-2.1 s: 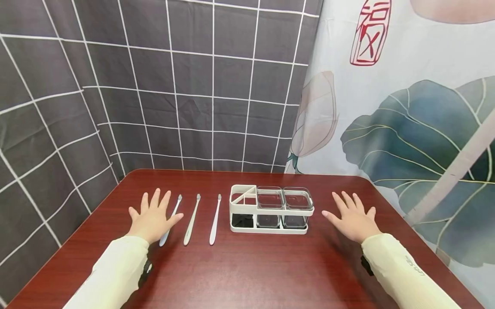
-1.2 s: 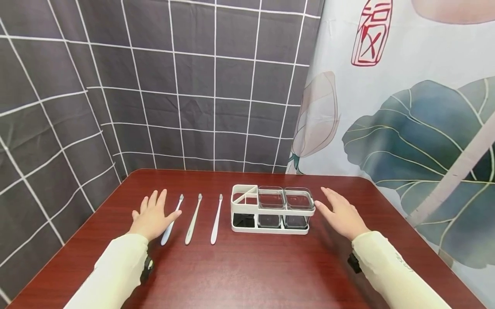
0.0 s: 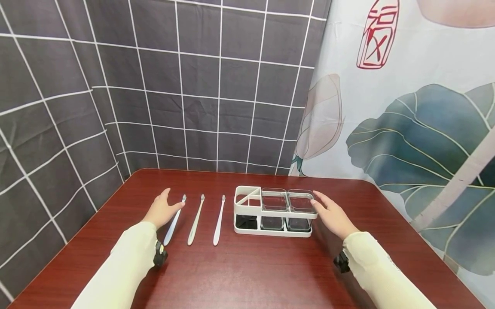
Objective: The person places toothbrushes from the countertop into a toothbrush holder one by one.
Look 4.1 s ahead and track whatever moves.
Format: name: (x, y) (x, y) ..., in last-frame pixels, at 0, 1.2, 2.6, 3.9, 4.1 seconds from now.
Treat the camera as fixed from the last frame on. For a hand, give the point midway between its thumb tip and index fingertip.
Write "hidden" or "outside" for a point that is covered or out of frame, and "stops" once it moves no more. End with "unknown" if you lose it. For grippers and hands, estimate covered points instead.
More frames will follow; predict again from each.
light blue toothbrush: (176, 220) (176, 220) (178, 218) (180, 207) (181, 200)
left hand: (177, 197) (180, 206) (181, 214) (184, 191) (183, 185)

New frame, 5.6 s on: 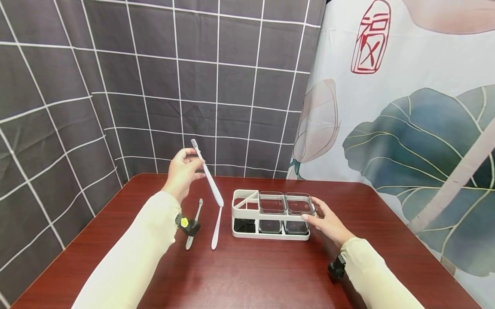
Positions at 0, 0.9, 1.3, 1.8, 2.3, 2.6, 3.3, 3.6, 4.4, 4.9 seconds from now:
light blue toothbrush: (207, 173) (230, 170) (237, 170) (244, 177) (250, 187) (252, 194) (255, 201) stops
left hand: (203, 157) (226, 154) (236, 156) (245, 164) (252, 175) (254, 180) (260, 188) (261, 190) (259, 186) (244, 176)

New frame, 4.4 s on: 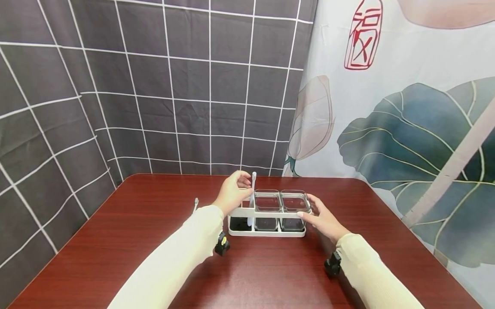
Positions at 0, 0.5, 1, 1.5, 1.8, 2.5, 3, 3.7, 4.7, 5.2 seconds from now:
left hand: (254, 184) (239, 174) (218, 173) (201, 174) (195, 180) (193, 196) (194, 202) (196, 209) stops

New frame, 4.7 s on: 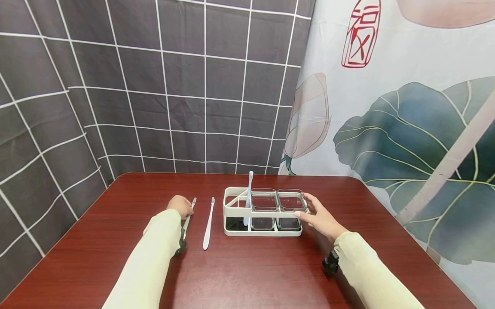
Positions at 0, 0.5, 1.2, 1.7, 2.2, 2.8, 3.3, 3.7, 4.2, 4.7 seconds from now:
pale green toothbrush: (186, 223) (186, 221) (191, 204) (198, 194) (203, 187) (209, 176) (222, 172) (230, 172) (234, 173) (236, 175)
left hand: (192, 214) (191, 211) (193, 184) (199, 173) (201, 167) (203, 156) (216, 154) (226, 155) (229, 155) (233, 158)

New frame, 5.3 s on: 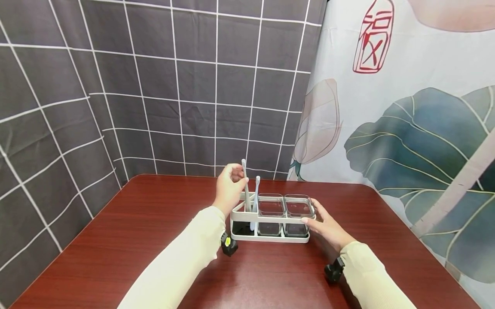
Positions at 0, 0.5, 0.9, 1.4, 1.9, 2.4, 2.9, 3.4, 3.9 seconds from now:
pale green toothbrush: (247, 191) (248, 198) (247, 201) stops
left hand: (249, 174) (252, 183) (251, 186) (250, 189) (250, 189) (237, 183) (222, 180) (216, 188) (217, 195)

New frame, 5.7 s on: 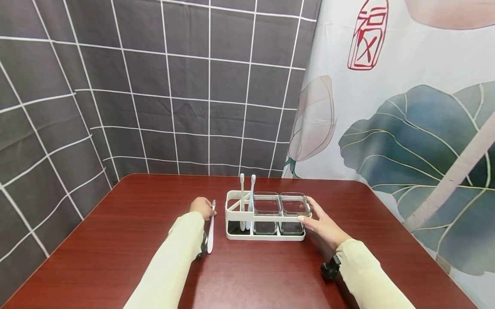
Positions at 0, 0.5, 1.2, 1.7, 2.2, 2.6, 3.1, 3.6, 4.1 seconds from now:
pale pink toothbrush: (211, 227) (211, 227) (210, 227) (212, 221) (212, 215) (213, 211) (216, 198) (220, 187) (223, 177)
left hand: (216, 215) (216, 215) (216, 212) (215, 205) (214, 195) (214, 190) (215, 177) (215, 166) (216, 157)

